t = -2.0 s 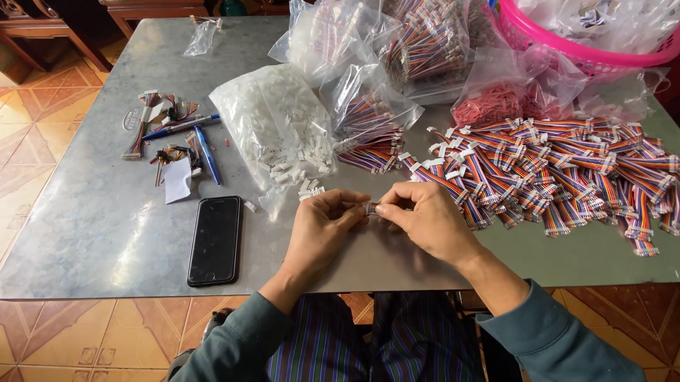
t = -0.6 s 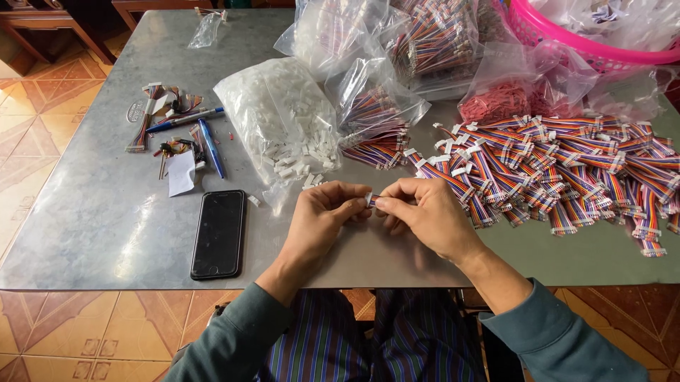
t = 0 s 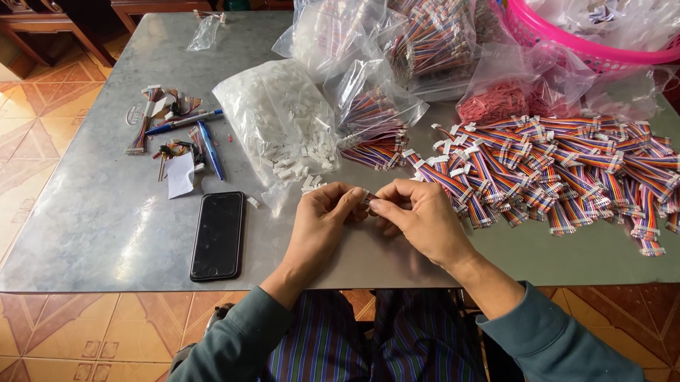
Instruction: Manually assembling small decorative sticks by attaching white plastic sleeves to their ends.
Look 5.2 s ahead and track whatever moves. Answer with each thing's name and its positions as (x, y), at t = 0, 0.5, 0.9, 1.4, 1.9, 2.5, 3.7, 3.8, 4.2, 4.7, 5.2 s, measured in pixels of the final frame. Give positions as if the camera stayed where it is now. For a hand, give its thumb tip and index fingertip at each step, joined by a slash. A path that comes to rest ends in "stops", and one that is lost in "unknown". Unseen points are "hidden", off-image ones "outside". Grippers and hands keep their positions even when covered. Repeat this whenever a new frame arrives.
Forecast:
multicolored ribbon wire strip: (375, 201) (373, 202) (377, 200) (372, 201) (390, 198) hidden hidden hidden hidden hidden hidden
multicolored ribbon wire strip: hidden hidden hidden hidden hidden hidden (364, 201) (366, 203) (374, 216) (380, 239) (381, 253)
left hand: (359, 190)/(366, 197) (364, 194)/(370, 203) (360, 189)/(366, 202) (361, 186)/(374, 200) (364, 186)/(368, 191) (366, 194)/(367, 191) (373, 226)/(371, 227) (373, 229)/(371, 229) (379, 241)/(379, 243) (372, 226)/(366, 213) (367, 221)/(367, 222)
right hand: (371, 203)/(372, 209) (374, 197)/(372, 210) (368, 206)/(367, 212) (369, 210)/(366, 216) (387, 200)/(390, 208) (381, 160)/(391, 138) (360, 219)/(362, 215) (359, 222)/(361, 221) (365, 222)/(369, 227) (366, 221)/(369, 229) (366, 232)/(370, 244)

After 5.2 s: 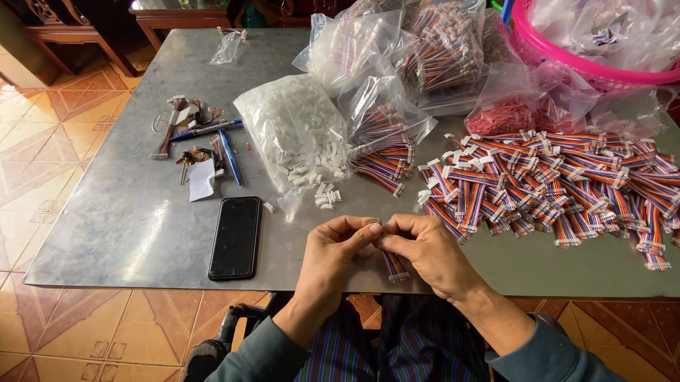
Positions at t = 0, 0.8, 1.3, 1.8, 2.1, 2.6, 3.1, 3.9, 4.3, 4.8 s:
multicolored ribbon wire strip: (390, 258) (399, 256) (402, 258) (383, 228) (396, 222) (399, 219) (394, 216) (391, 217) (391, 220) (395, 225)
small white plastic connector: hidden hidden hidden hidden hidden hidden (370, 210) (373, 211) (377, 216) (380, 222)
left hand: (377, 227)/(377, 228) (383, 230)/(378, 235) (387, 231)/(386, 232) (379, 226)/(371, 224) (333, 214)/(326, 207) (363, 219)/(361, 215) (369, 208)/(369, 204) (369, 208)/(374, 202) (373, 211)/(378, 206) (374, 225)/(377, 211)
right hand: (376, 238)/(379, 249) (385, 240)/(396, 254) (389, 241)/(389, 256) (379, 229)/(381, 241) (381, 222)/(384, 233) (388, 218)/(388, 226) (388, 213)/(388, 223) (385, 217)/(384, 224) (387, 220)/(388, 235) (390, 227)/(393, 238)

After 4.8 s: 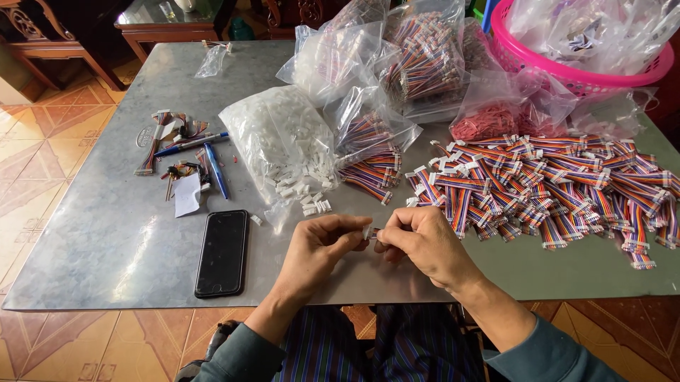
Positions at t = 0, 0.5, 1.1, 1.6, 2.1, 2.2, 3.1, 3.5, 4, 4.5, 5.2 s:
left hand: (362, 235)/(365, 221) (362, 237)/(364, 223) (360, 235)/(363, 222) (357, 235)/(362, 222) (361, 235)/(365, 221) (362, 233)/(367, 221) (362, 227)/(364, 245) (354, 218)/(349, 244) (355, 218)/(354, 240) (359, 219)/(362, 236) (351, 218)/(352, 238)
right hand: (378, 237)/(380, 247) (380, 233)/(379, 246) (372, 239)/(377, 247) (368, 240)/(368, 247) (369, 239)/(375, 246) (364, 241)/(370, 249) (368, 233)/(368, 244) (363, 239)/(365, 252) (361, 235)/(361, 248) (357, 239)/(356, 246) (353, 240)/(358, 249)

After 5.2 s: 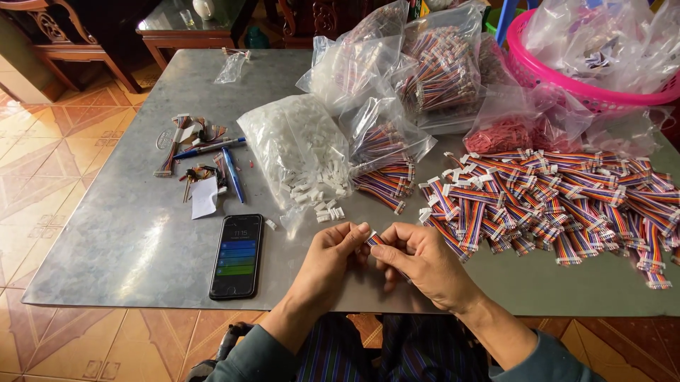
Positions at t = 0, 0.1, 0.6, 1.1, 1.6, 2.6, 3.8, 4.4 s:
multicolored ribbon wire strip: hidden hidden hidden (384, 200) (402, 227) (402, 255) (400, 278) (407, 236)
left hand: (365, 226)/(365, 245) (366, 226)/(366, 246) (371, 228)/(377, 227) (373, 229)/(365, 220) (392, 257)/(392, 266) (405, 275)/(403, 288) (386, 244)/(382, 252) (354, 232)/(341, 221)
right hand: (368, 247)/(372, 257) (371, 246)/(375, 256) (433, 206)/(441, 185) (402, 209)/(394, 198) (387, 250)/(387, 260) (394, 246)/(398, 253) (383, 258)/(396, 274) (400, 235)/(397, 242)

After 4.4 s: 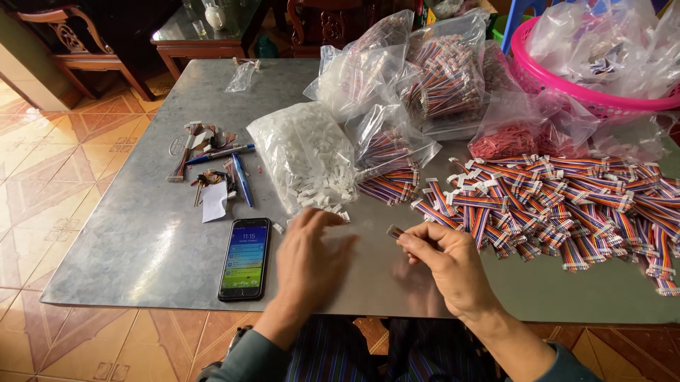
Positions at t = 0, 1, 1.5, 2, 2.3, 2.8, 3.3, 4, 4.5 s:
multicolored ribbon wire strip: (409, 240) (408, 239) (401, 242) (401, 241) (401, 241) (402, 246) (402, 247) stops
small white plastic connector: hidden (377, 233) (379, 233) (380, 234) (381, 235) (386, 242) stops
left hand: (357, 236)/(345, 226) (374, 234)/(378, 236) (374, 232)/(379, 226) (376, 233)/(381, 228) (377, 234)/(381, 227) (383, 238)/(388, 234) (387, 249)/(387, 236) (380, 250)/(384, 236) (381, 249)/(383, 238)
right hand: (403, 239)/(400, 246) (401, 238)/(397, 242) (396, 243)/(392, 244) (396, 243)/(392, 247) (395, 242)/(393, 248) (398, 245)/(399, 259) (401, 247)/(402, 260) (395, 250)/(398, 261) (391, 250)/(394, 263)

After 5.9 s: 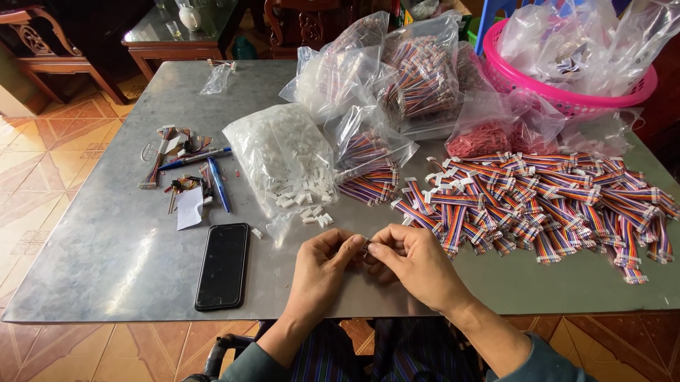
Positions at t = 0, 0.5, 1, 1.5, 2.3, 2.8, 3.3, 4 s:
multicolored ribbon wire strip: hidden hidden hidden hidden (368, 206) (375, 236) (384, 257) (384, 283)
small white plastic connector: (365, 243) (368, 239) (370, 234) (372, 230) hidden hidden hidden hidden
left hand: (361, 238)/(363, 251) (363, 236)/(362, 255) (364, 236)/(363, 256) (365, 234)/(365, 250) (364, 232)/(370, 231) (373, 261)/(377, 263) (384, 276)/(386, 286) (372, 252)/(369, 256)
right hand: (368, 246)/(369, 258) (370, 245)/(370, 257) (369, 251)/(369, 259) (375, 242)/(376, 252) (378, 214)/(386, 218) (369, 256)/(366, 254) (376, 248)/(379, 254) (363, 263)/(367, 273)

